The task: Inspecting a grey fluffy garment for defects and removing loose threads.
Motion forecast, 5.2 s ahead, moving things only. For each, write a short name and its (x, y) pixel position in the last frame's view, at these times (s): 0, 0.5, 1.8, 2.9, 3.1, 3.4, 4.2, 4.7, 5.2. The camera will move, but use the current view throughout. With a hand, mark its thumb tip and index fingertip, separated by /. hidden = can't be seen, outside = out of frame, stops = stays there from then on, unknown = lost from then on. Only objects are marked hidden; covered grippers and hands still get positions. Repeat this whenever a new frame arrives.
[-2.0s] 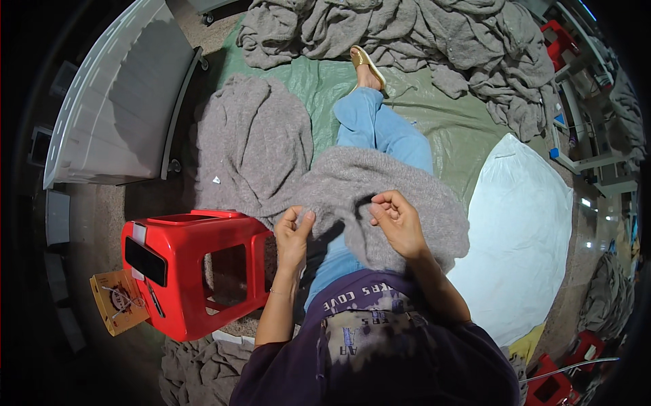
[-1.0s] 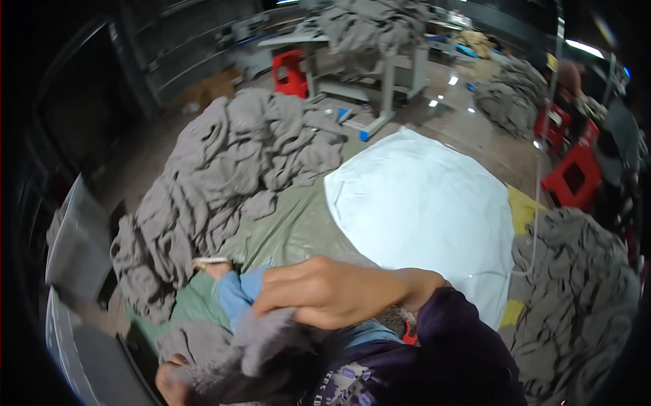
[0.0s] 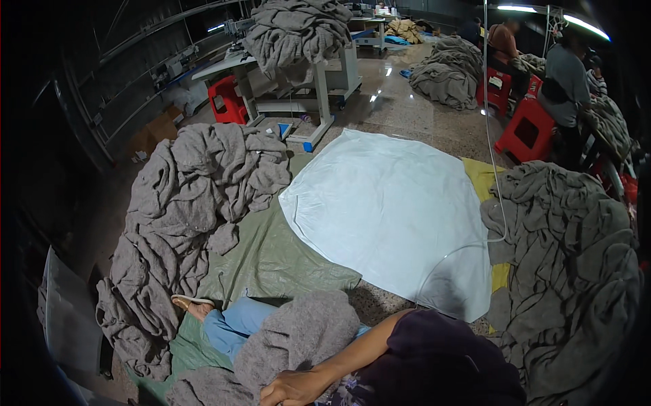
grey fluffy knit garment: (300, 335) (301, 336) (262, 365) (259, 381) stops
left hand: (263, 402)/(258, 393) (271, 392)/(262, 380) (275, 393)/(267, 390) outside outside outside/(272, 405) outside outside outside
right hand: (289, 404)/outside (281, 403)/(260, 405) (301, 385)/(279, 394) (288, 397)/(274, 405) (289, 397)/(275, 404) (291, 398)/(272, 405) (292, 392)/(275, 399) (296, 400)/(284, 398) outside/(285, 405)

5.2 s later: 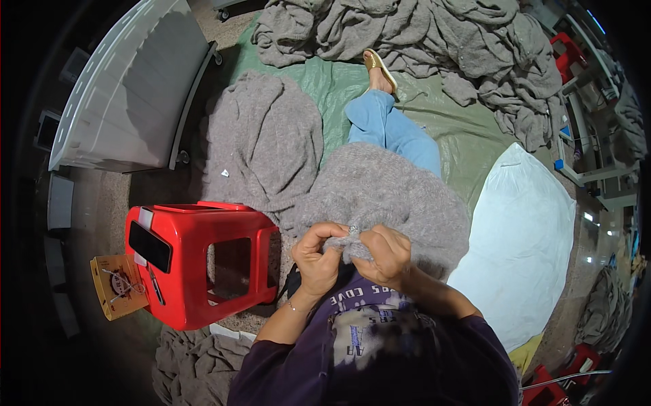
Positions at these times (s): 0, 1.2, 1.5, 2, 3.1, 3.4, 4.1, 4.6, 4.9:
grey fluffy knit garment: (381, 197) (388, 189) (390, 184) (391, 189) (384, 201) (387, 197) (388, 192) stops
left hand: (343, 239)/(341, 234) (341, 213)/(343, 215) (355, 224)/(351, 217) (342, 220)/(342, 211) (317, 210)/(322, 210) (347, 220)/(349, 219) (350, 226)/(345, 218) (343, 230)/(343, 225) (347, 233)/(344, 229)
right hand: (354, 251)/(362, 238) (364, 218)/(367, 211) (364, 210)/(368, 210) (357, 227)/(360, 225) (436, 229)/(426, 210) (385, 254)/(377, 237) (378, 242)/(363, 224) (361, 250)/(365, 237) (361, 246)/(366, 230)

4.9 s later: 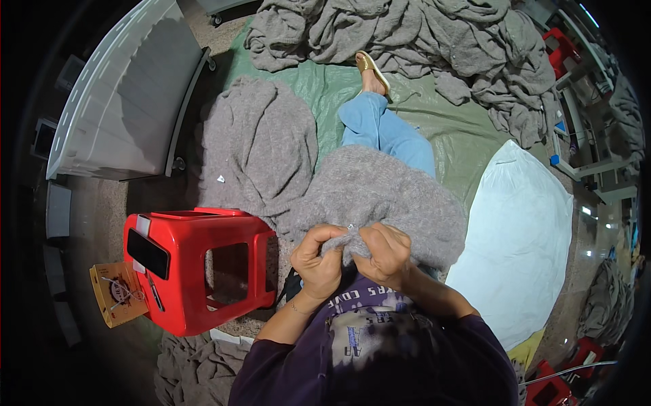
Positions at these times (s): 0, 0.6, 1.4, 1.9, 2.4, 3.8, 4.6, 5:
left hand: (343, 237)/(340, 233) (324, 223)/(327, 214) (350, 230)/(348, 224) (342, 224)/(341, 218) (296, 216)/(297, 211) (344, 239)/(342, 232) (354, 224)/(355, 203) (337, 238)/(341, 237)
right hand: (357, 249)/(361, 233) (387, 221)/(384, 208) (360, 225)/(363, 226) (351, 237)/(353, 234) (418, 226)/(419, 216) (373, 239)/(359, 228) (367, 234)/(364, 219) (375, 241)/(365, 219)

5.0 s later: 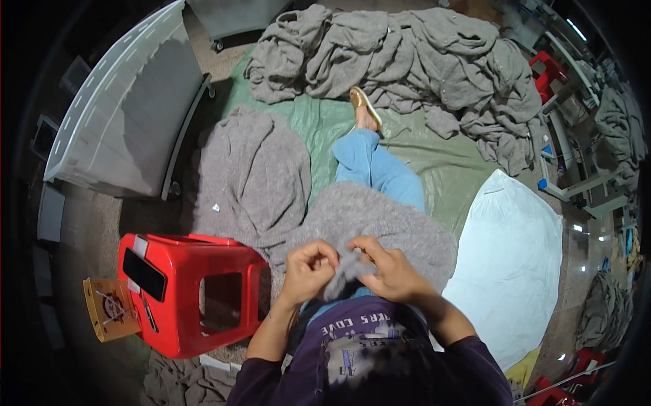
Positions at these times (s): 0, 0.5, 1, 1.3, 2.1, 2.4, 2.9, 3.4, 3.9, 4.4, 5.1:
grey fluffy knit garment: (374, 225) (417, 204) (369, 78) (347, 38) (347, 38) (347, 38) (347, 38) (347, 38) hidden hidden hidden
grey fluffy knit garment: (256, 177) (256, 177) (256, 177) (256, 177) (255, 184) (266, 188) (297, 140) (380, 249) (370, 253) (379, 251) (370, 246)
left hand: (331, 269)/(335, 267) (302, 215)/(304, 210) (270, 224)/(271, 222) (295, 236)/(297, 237) (260, 209)/(258, 208) (218, 181)/(230, 166) (139, 137)/(145, 78) (339, 240)/(331, 224) (325, 306)/(320, 271) (307, 286)/(308, 273) (337, 258)/(337, 248)
right hand: (367, 271)/(358, 250) (454, 85)/(460, 95) unknown

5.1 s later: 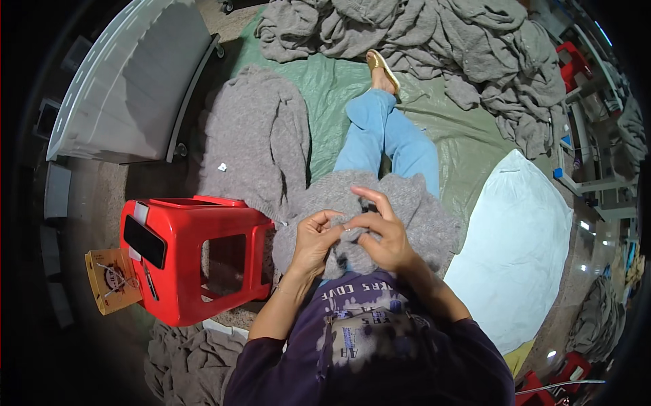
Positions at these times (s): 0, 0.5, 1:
left hand: (343, 226)/(344, 215) (341, 236)/(340, 230) (333, 224)/(333, 222)
right hand: (361, 232)/(349, 223) (364, 245)/(352, 236) (349, 258)/(339, 248)

